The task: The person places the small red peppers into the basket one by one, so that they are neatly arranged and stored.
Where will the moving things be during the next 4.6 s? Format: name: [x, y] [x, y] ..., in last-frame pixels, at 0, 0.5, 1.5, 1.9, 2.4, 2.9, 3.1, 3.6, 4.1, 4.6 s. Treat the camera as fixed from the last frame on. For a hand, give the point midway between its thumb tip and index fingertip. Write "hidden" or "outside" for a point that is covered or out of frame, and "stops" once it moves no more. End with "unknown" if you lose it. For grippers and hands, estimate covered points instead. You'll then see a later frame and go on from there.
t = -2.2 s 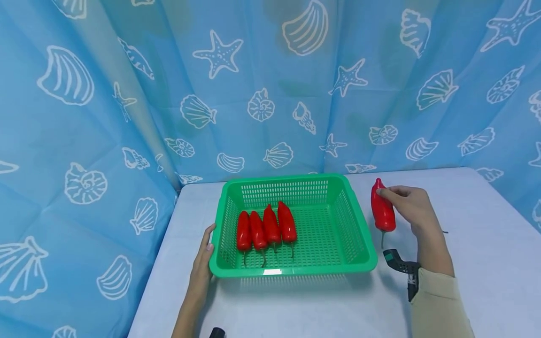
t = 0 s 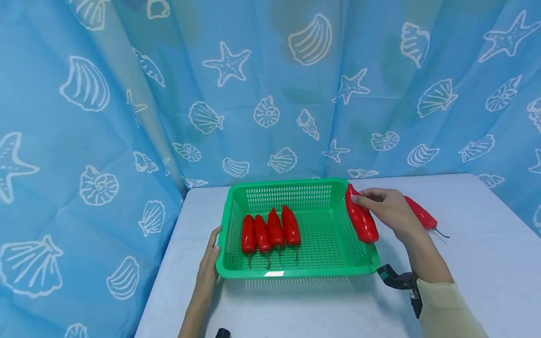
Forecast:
small red pepper: [361, 216] [346, 213] [326, 213] [318, 213] [314, 215] [312, 218] [311, 220] [311, 225] stops
right hand: [357, 198] [341, 196] [319, 198] [312, 200] [308, 202] [308, 208] [310, 209] [311, 212] [310, 214] [311, 204]

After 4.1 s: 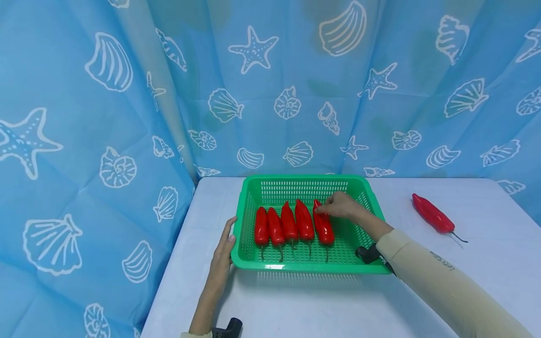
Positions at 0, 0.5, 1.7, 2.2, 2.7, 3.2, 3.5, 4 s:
right hand: [325, 210] [326, 200] [371, 183] [396, 181] [400, 179] [405, 179] [414, 178] [421, 181]

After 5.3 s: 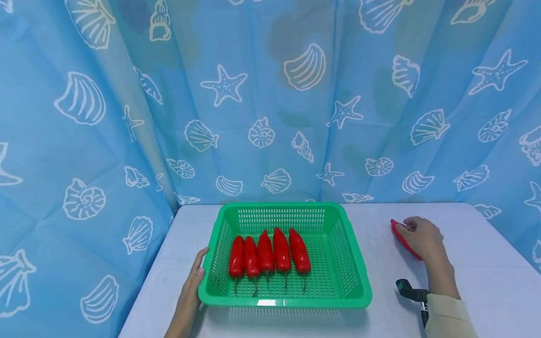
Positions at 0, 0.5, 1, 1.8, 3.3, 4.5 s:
small red pepper: [407, 240] [410, 235] [408, 247] [401, 253] [394, 243] [374, 232]
right hand: [400, 225] [397, 229] [399, 235] [398, 239] [394, 221] [368, 212]

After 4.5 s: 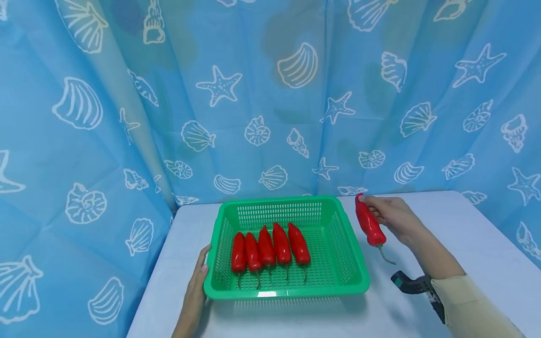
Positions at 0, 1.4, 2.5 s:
small red pepper: [369, 222] [328, 230] [316, 241]
right hand: [363, 203] [321, 215] [313, 222]

